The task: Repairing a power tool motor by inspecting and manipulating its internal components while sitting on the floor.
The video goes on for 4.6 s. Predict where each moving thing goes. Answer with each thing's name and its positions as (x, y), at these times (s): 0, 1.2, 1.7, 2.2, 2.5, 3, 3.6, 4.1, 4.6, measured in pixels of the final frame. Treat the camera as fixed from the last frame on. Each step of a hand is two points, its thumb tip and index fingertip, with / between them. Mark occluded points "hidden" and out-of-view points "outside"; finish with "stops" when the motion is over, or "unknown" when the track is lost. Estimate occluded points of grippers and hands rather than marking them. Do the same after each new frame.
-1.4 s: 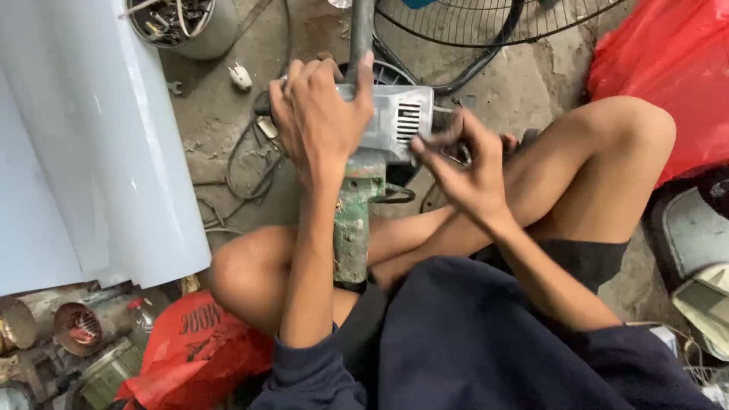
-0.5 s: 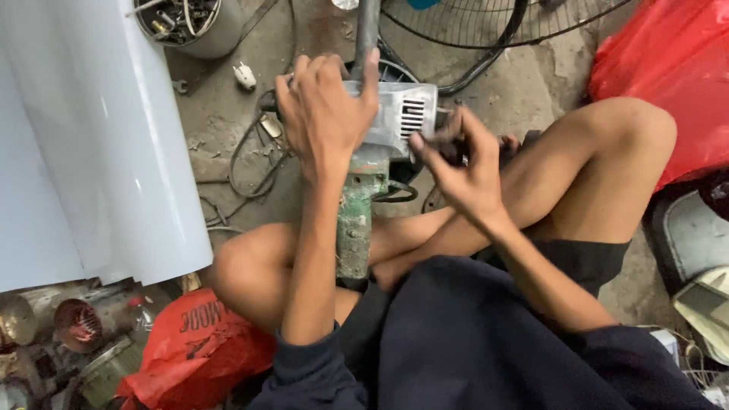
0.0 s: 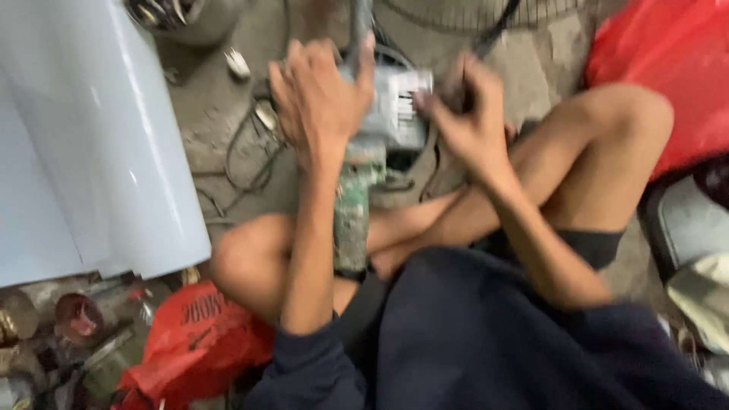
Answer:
grey and green power drill: (368, 125) (354, 140) (358, 143) (360, 151) (359, 147) (360, 142) (362, 145) (361, 141) (361, 138)
small dark piece of sandpaper: (447, 96) (492, 91) (474, 83) (422, 119) (429, 118) (430, 109) (431, 105) (426, 96) (417, 93)
left hand: (368, 47)/(332, 57) (371, 60)/(332, 76) (373, 66)/(339, 87) (373, 63)/(340, 80) (376, 59)/(340, 75) (379, 55)/(343, 73) (377, 54)/(344, 76) (373, 52)/(342, 78) (370, 52)/(342, 74)
right hand: (420, 95)/(450, 105) (476, 88)/(493, 87) (461, 87)/(468, 69) (410, 136)/(433, 122) (423, 129)/(429, 114) (425, 126)/(434, 102) (417, 127)/(444, 113) (409, 119)/(436, 107) (400, 114)/(434, 103)

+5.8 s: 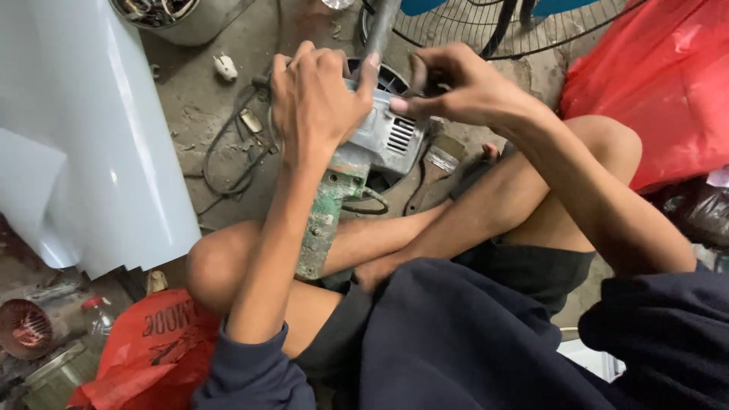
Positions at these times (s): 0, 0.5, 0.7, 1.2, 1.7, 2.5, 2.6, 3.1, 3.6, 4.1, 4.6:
grey and green power drill: (357, 142) (356, 143) (353, 146) (352, 150) (353, 150) (347, 148) (349, 153) (345, 146) (346, 155) (350, 149) (349, 147)
small dark piece of sandpaper: (417, 89) (464, 112) (432, 158) (405, 143) (417, 149) (406, 135) (393, 129) (428, 88) (469, 128) (441, 151) (434, 150)
left hand: (371, 56)/(339, 77) (366, 56)/(334, 74) (367, 57)/(335, 68) (367, 63)/(336, 57) (366, 65)/(332, 72) (361, 62)/(331, 42) (364, 66)/(337, 51) (358, 60)/(328, 49) (362, 63)/(331, 50) (363, 64)/(334, 68) (359, 64)/(334, 53)
right hand: (398, 113)/(425, 105) (453, 128)/(459, 118) (414, 166)/(433, 160) (374, 161)/(413, 153) (389, 168)/(424, 151) (379, 156)/(417, 145) (363, 146)/(404, 133) (406, 104)/(436, 95) (470, 128)/(471, 123) (433, 163)/(439, 144) (438, 157)/(443, 140)

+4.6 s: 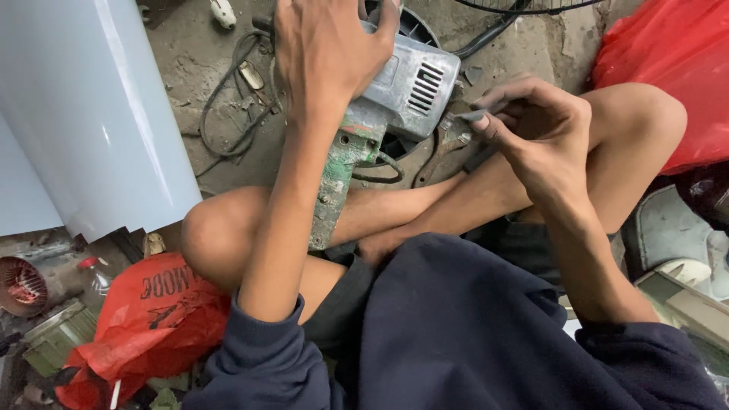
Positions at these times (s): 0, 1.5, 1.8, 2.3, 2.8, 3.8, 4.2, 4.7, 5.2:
small dark piece of sandpaper: (470, 116) (467, 125) (466, 113) (460, 112) (466, 104) (502, 93) (488, 92) (481, 73) (484, 51)
left hand: (389, 4)/outside (392, 2)/outside outside outside (393, 0)/outside outside outside outside/(355, 21) outside/(357, 27)
right hand: (475, 124)/(483, 105) (468, 135)/(472, 114) (472, 122)/(472, 119) (469, 127)/(469, 105) (471, 130)/(475, 102) (490, 105)/(486, 85) (479, 97)/(479, 59) (463, 88)/(468, 57) (457, 75)/(474, 49)

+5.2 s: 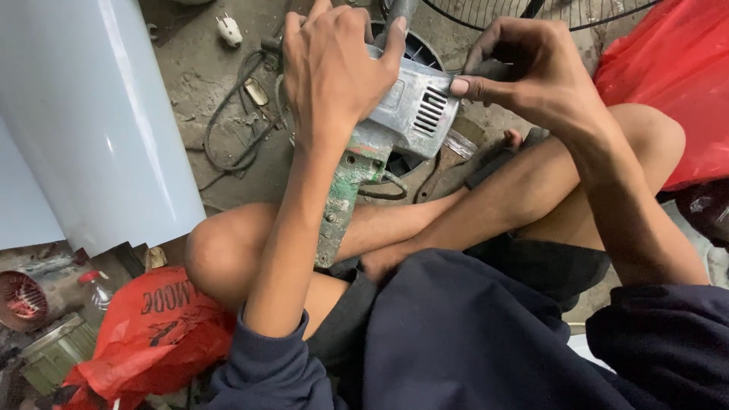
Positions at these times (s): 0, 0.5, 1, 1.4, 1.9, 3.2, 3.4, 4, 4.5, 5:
small dark piece of sandpaper: (484, 72) (469, 79) (464, 77) (464, 95) (484, 59) (462, 92) (463, 92) (468, 92) (462, 109) (457, 121)
left hand: (399, 21)/(360, 48) (399, 20)/(360, 44) (396, 25)/(358, 27) (399, 25)/(364, 27) (400, 27)/(361, 28) (393, 23)/(359, 22) (394, 19)/(358, 19) (398, 24)/(361, 27) (395, 22)/(358, 36) (396, 27)/(360, 23)
right hand: (458, 94)/(474, 70) (445, 104)/(482, 96) (446, 99)/(477, 82) (443, 119)/(473, 98) (453, 98)/(488, 86) (431, 113)/(478, 101) (515, 16)/(528, 29) (458, 101)/(466, 86) (440, 114)/(452, 51) (438, 117)/(458, 64)

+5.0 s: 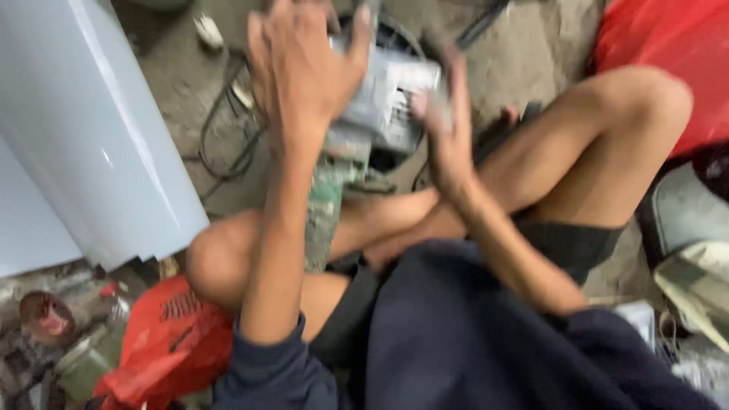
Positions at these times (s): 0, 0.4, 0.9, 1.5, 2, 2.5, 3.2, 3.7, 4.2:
small dark piece of sandpaper: (439, 108) (437, 92) (445, 109) (445, 95) (443, 105) (445, 90) (452, 85) (440, 108) (441, 99)
left hand: (363, 15)/(327, 14) (364, 19)/(331, 29) (370, 19)/(334, 16) (369, 24)/(335, 42) (374, 24)/(337, 25) (368, 22)/(330, 27) (373, 25)/(337, 34) (370, 15)/(335, 16) (366, 27)/(326, 25)
right hand: (417, 106)/(435, 47) (419, 96)/(453, 27) (429, 106)/(449, 49) (425, 99)/(457, 36) (424, 106)/(444, 55) (429, 98)/(453, 40) (429, 95)/(468, 36) (418, 112)/(448, 55) (420, 105)/(453, 48)

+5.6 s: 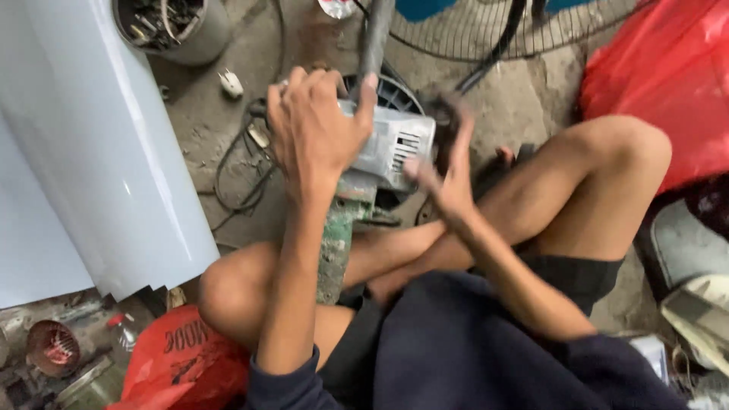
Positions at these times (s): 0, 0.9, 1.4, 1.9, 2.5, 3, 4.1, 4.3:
small dark piece of sandpaper: (433, 162) (436, 160) (429, 121) (425, 162) (448, 148) (450, 97) (425, 130) (418, 145)
left hand: (369, 80)/(339, 90) (369, 75)/(338, 86) (366, 76)/(330, 81) (368, 78)/(334, 89) (371, 73)/(331, 74) (372, 72)/(339, 81) stops
right hand: (403, 166)/(442, 94) (406, 172)/(440, 101) (411, 121)/(456, 59) (405, 164)/(433, 98) (436, 159)/(449, 151) (438, 130)/(444, 96) (430, 149)/(424, 128) (425, 169)/(429, 138)

